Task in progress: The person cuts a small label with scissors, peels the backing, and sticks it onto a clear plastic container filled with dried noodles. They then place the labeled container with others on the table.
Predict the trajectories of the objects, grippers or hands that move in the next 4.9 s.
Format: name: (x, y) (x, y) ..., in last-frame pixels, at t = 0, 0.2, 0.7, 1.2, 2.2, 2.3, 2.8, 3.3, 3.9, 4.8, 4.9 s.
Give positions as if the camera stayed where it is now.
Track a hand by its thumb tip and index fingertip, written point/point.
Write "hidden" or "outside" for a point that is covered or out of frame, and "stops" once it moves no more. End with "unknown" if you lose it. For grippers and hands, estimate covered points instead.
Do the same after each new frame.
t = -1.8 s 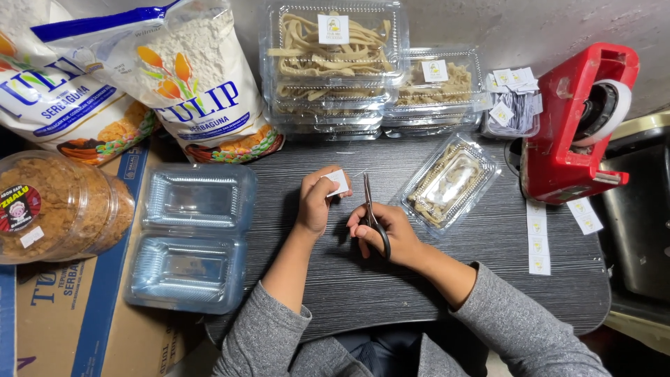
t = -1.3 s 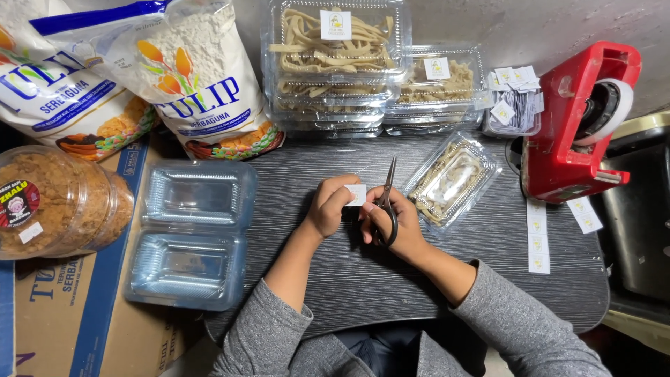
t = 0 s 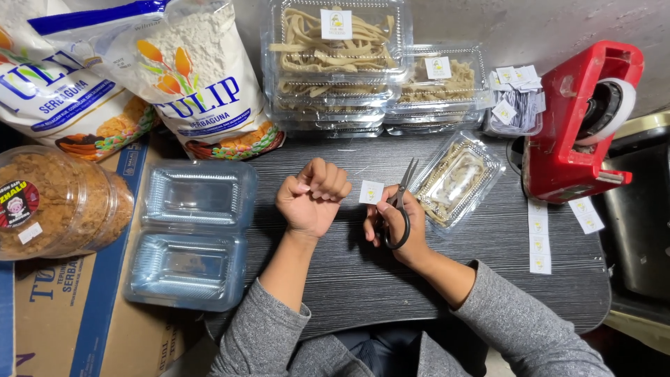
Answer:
black-handled scissors: (398, 205) (398, 206) (394, 206) (392, 206) (394, 203) (396, 203) (393, 289) (425, 291) (444, 266) (644, 86) (623, 82)
small white label with yellow logo: (371, 193) (370, 193) (366, 196) (363, 196) (369, 194) (371, 195) (347, 165) (359, 164) stops
left hand: (307, 191)/(309, 189) (305, 193)/(301, 182) (307, 191)/(303, 182) (349, 193)/(361, 189) (367, 181)/(367, 184) (368, 184)/(370, 189) (343, 162)/(344, 159) (355, 170)/(352, 163) stops
right hand: (380, 202)/(380, 203) (379, 203)/(379, 204) (376, 205)/(376, 206) (372, 206)/(373, 205) (377, 202)/(375, 199) (378, 201)/(376, 198) (386, 329)/(361, 261) (447, 307)/(416, 283) (462, 288)/(463, 266) outside (660, 70)/(663, 69)

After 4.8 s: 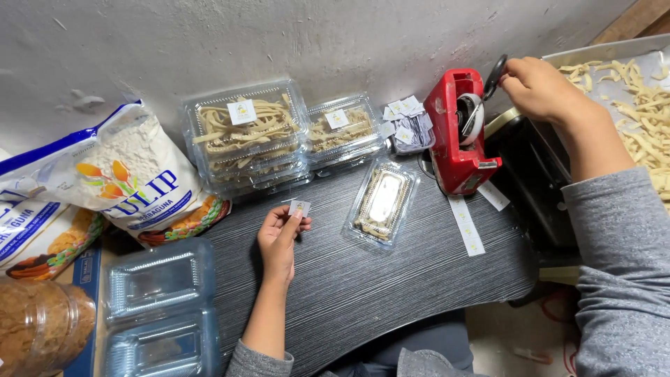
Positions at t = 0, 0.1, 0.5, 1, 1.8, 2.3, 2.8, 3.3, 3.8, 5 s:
black-handled scissors: (486, 92) (472, 92) (476, 84) (505, 31) (480, 69) stops
small white label with yellow logo: (299, 208) (298, 208) (299, 208) (296, 210) (305, 211) (473, 195) (458, 183) (464, 177) (465, 180) (467, 183)
left hand: (300, 214)/(295, 208) (299, 214)/(294, 207) (299, 214)/(294, 207) (297, 216)/(292, 209) (302, 218)/(300, 214) (466, 199)/(466, 199) (455, 188)/(452, 186) (455, 185)/(451, 184) (452, 185)/(453, 184) (454, 183)/(457, 182)
right hand: (506, 79)/(502, 87) (480, 83)/(486, 80) (466, 90)/(489, 67) (496, 32)/outside (498, 125)/(494, 129) (488, 167)/(474, 158) (471, 159)/(474, 160) (478, 174)/(480, 179) (463, 196)/(466, 198) (460, 195)/(463, 198)

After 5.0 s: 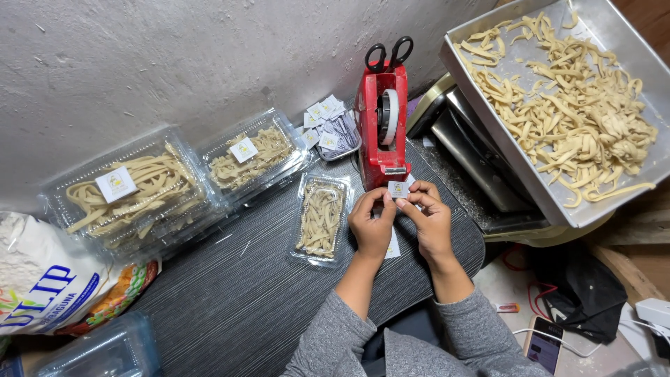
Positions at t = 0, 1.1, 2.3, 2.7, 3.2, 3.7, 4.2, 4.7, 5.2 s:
small white label with yellow logo: (399, 190) (396, 190) (400, 200) (397, 220) (353, 225) (314, 213) (320, 213) (301, 250) (288, 278)
small clear container of dried noodles: (320, 218) (320, 218) (320, 218) (320, 218) (320, 218) (309, 223) (306, 234) (297, 246) (298, 243)
left hand: (385, 194)/(388, 191) (394, 191)/(393, 199) (397, 200)/(395, 207) (391, 219)/(391, 229) (355, 265)/(343, 253) (319, 264)/(291, 231) (343, 268)/(300, 233) (283, 270)/(263, 248) (234, 276)/(244, 246)
right hand: (395, 202)/(399, 204) (403, 183)/(399, 180) (413, 189)/(399, 192) (420, 205)/(404, 202) (358, 220)/(361, 219) (319, 205)/(321, 208) (326, 204)/(326, 211) (308, 240)/(310, 242) (293, 271)/(298, 268)

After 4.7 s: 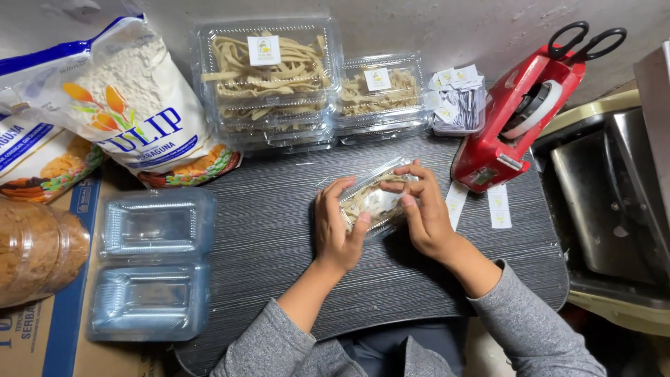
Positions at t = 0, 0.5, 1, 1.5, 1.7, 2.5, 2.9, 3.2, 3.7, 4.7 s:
small white label with yellow logo: (393, 204) (367, 225) (364, 231) (387, 200) (384, 205) stops
left hand: (364, 216)/(351, 186) (316, 199)/(331, 176) (319, 200)/(337, 183) (378, 233)/(365, 173) (370, 235)/(366, 176) (372, 234)/(370, 181) (372, 234)/(372, 183) (373, 234)/(373, 183) (391, 251)/(387, 221) (387, 247)/(380, 220)
right hand: (406, 197)/(403, 201) (377, 221)/(381, 221) (372, 223)/(374, 223) (395, 193)/(401, 195) (392, 197)/(395, 199) stops

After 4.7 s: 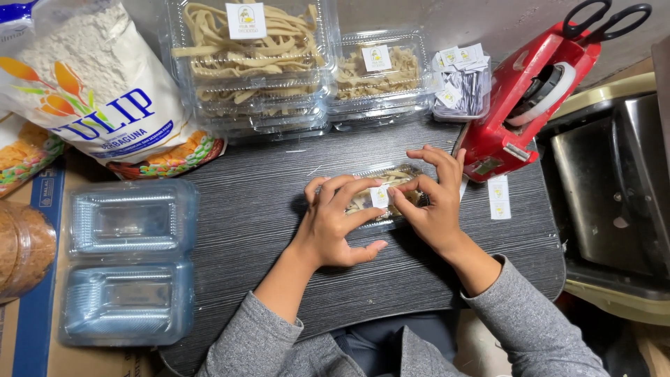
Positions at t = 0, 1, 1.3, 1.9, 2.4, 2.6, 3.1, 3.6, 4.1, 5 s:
small white label with yellow logo: (380, 196) (379, 198) (375, 198) (379, 194) (376, 195) (380, 195) (374, 187) (344, 168) (332, 161) (335, 165)
small clear container of dried noodles: (380, 196) (380, 196) (379, 196) (379, 194) (378, 194) (379, 195) (375, 185) (351, 163) (340, 160) (347, 162)
left hand: (386, 243)/(378, 215) (387, 228)/(375, 187) (381, 223)/(363, 184) (379, 224)/(365, 174) (380, 224)/(364, 174) (381, 228)/(365, 174) (363, 209)/(354, 165) (352, 185)/(320, 151) (348, 186)/(309, 149) (354, 193)/(315, 151)
right hand: (391, 187)/(400, 193) (389, 189)/(398, 195) (385, 196)/(378, 187) (390, 193)/(384, 172) (381, 200)/(374, 188) (395, 187)/(389, 169) (435, 163)/(420, 144) (412, 188)/(413, 153) (378, 207)/(400, 152) (461, 215)/(408, 157)

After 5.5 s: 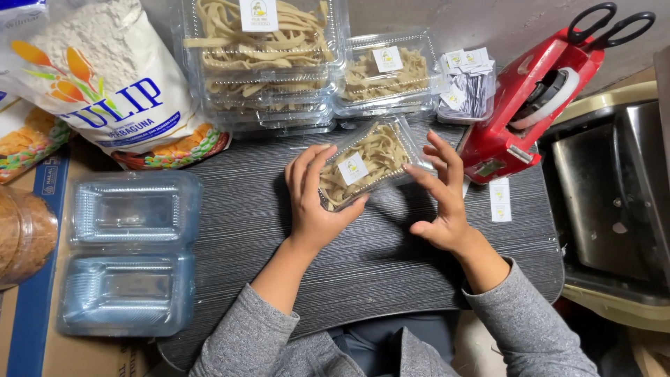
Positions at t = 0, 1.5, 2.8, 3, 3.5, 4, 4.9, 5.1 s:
small white label with yellow logo: (353, 169) (374, 184) (419, 161) (458, 62) (412, 46) (413, 48) (415, 33) (415, 33)
small clear container of dried noodles: (365, 163) (380, 176) (412, 163) (447, 69) (410, 49) (408, 53) (408, 37) (408, 37)
left hand: (365, 195)/(333, 151) (372, 204)/(358, 162) (375, 230)/(346, 179) (365, 221)/(320, 163) (379, 196)/(361, 143) (361, 143)/(366, 120) (325, 92)/outside (325, 86)/outside
right hand: (410, 236)/(406, 164) (427, 179)/(414, 167) (457, 149)/(459, 114) (505, 73)/(522, 45) (454, 30)/outside (443, 41)/(481, 6) (394, 37)/(352, 64) (394, 36)/(352, 65)

